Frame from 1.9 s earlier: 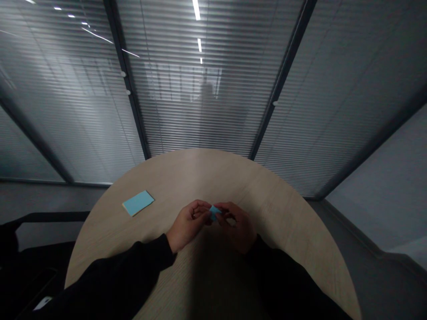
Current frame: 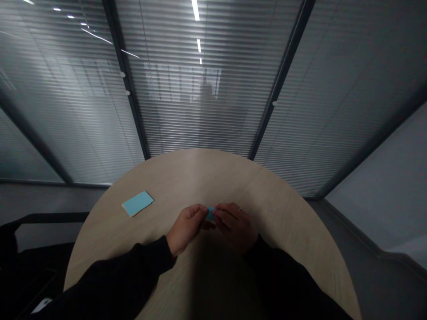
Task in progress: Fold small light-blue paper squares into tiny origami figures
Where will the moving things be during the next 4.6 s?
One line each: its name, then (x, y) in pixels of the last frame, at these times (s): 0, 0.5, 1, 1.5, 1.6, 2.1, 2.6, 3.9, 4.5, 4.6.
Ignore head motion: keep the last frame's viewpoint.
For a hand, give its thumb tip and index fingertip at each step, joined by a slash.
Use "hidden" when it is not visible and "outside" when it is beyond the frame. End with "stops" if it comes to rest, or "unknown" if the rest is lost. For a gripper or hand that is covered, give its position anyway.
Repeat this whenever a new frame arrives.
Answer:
left hand: (210, 209)/(210, 216) (213, 213)/(212, 210) (211, 212)/(210, 211) (213, 215)/(213, 215) (213, 215)/(211, 215) (211, 212)/(214, 212) (212, 213)/(214, 213) (214, 213)/(214, 220) (215, 218)/(214, 223) (214, 217)/(213, 222)
right hand: (216, 217)/(210, 215) (218, 216)/(212, 217) (219, 215)/(216, 215) (216, 218)/(215, 217) (217, 218)/(214, 218) (220, 218)/(215, 218) (220, 220)/(213, 220) (215, 217)/(218, 220) (216, 216)/(218, 218) (216, 215)/(216, 217)

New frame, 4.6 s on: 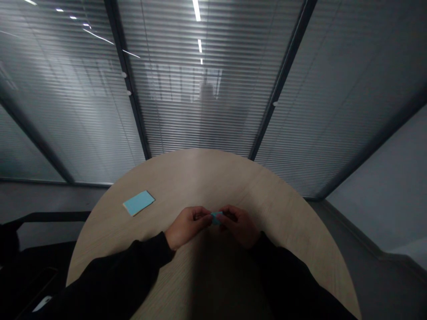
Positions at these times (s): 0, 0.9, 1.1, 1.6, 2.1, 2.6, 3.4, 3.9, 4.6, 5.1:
right hand: (217, 215)/(217, 217) (216, 218)/(219, 219) (216, 218)/(218, 220) (215, 217)/(217, 219) (217, 216)/(219, 220) (214, 217)/(216, 220) (216, 218)/(220, 222) (216, 221)/(219, 224) (214, 223)/(217, 226) (218, 221)/(221, 224)

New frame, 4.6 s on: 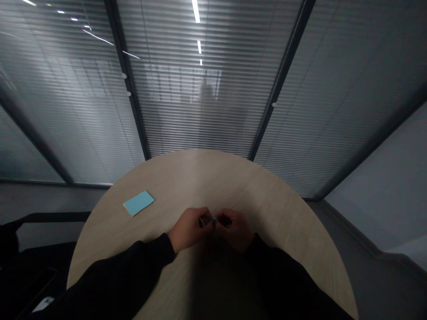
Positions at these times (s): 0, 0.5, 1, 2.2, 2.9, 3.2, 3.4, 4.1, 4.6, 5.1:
small folded light-blue paper: (215, 221) (216, 221) (216, 222) (216, 218) (213, 214) (213, 213) (214, 214) (214, 217) (212, 213) (212, 214)
left hand: (213, 225)/(212, 227) (211, 223)/(212, 223) (213, 226)/(212, 227) (215, 218)/(213, 223) (212, 212)/(209, 220) (213, 214)/(211, 221) (214, 215)/(213, 222) (215, 221)/(215, 227) (213, 216)/(212, 224) (211, 218)/(211, 223)
right hand: (214, 223)/(216, 226) (217, 221)/(221, 224) (216, 223)/(220, 225) (217, 216)/(219, 212) (216, 223)/(212, 214) (216, 219)/(213, 214) (217, 216)/(216, 217) (219, 212)/(219, 217) (218, 214)/(217, 213) (218, 220)/(216, 215)

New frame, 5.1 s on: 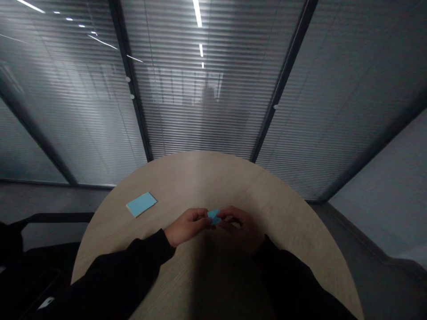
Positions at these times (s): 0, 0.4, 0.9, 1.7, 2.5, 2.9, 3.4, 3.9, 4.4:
right hand: (220, 223)/(218, 218) (220, 220)/(220, 220) (220, 221)/(220, 220) (219, 218)/(219, 218) (220, 216)/(219, 215) (222, 213)/(220, 209) (218, 217)/(220, 221) (218, 218)/(222, 224) (217, 220)/(224, 225)

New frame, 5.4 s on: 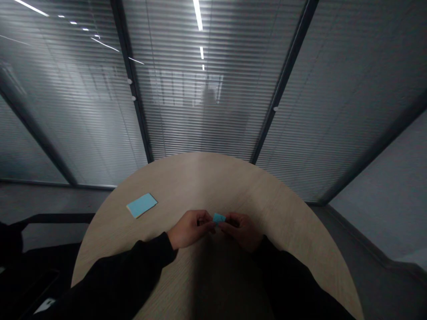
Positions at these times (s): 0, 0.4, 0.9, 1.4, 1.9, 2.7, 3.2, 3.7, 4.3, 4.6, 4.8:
left hand: (217, 224)/(215, 227) (217, 228)/(216, 230) (214, 227)/(215, 228) (215, 223)/(215, 226) (215, 223)/(214, 226) (215, 221)/(212, 225) (216, 217)/(215, 214) (215, 215)/(213, 214) (216, 216)/(215, 219) (219, 221)/(215, 224) (219, 221)/(218, 226)
right hand: (219, 224)/(223, 228) (219, 228)/(220, 230) (218, 228)/(218, 228) (217, 225)/(219, 227) (216, 223)/(218, 225) (217, 220)/(219, 222) (220, 218)/(221, 217) (218, 221)/(219, 216) (217, 221)/(219, 222) (219, 217)/(220, 217) (220, 216)/(220, 217)

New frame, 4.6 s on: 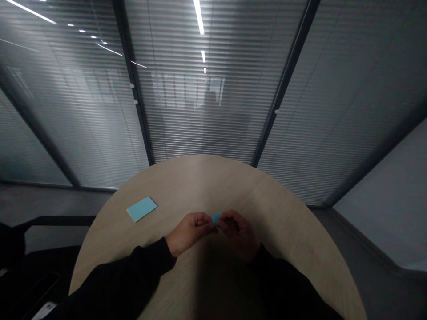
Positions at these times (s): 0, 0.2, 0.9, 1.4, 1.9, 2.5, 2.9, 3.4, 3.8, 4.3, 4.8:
right hand: (219, 221)/(220, 221) (220, 220)/(220, 221) (220, 220)/(220, 221) (221, 220)/(221, 218) (222, 218)/(222, 213) (221, 217)/(222, 215) (220, 218)/(224, 213) (219, 219)/(227, 218) (218, 222)/(225, 218) (217, 222)/(227, 220) (219, 223)/(232, 221)

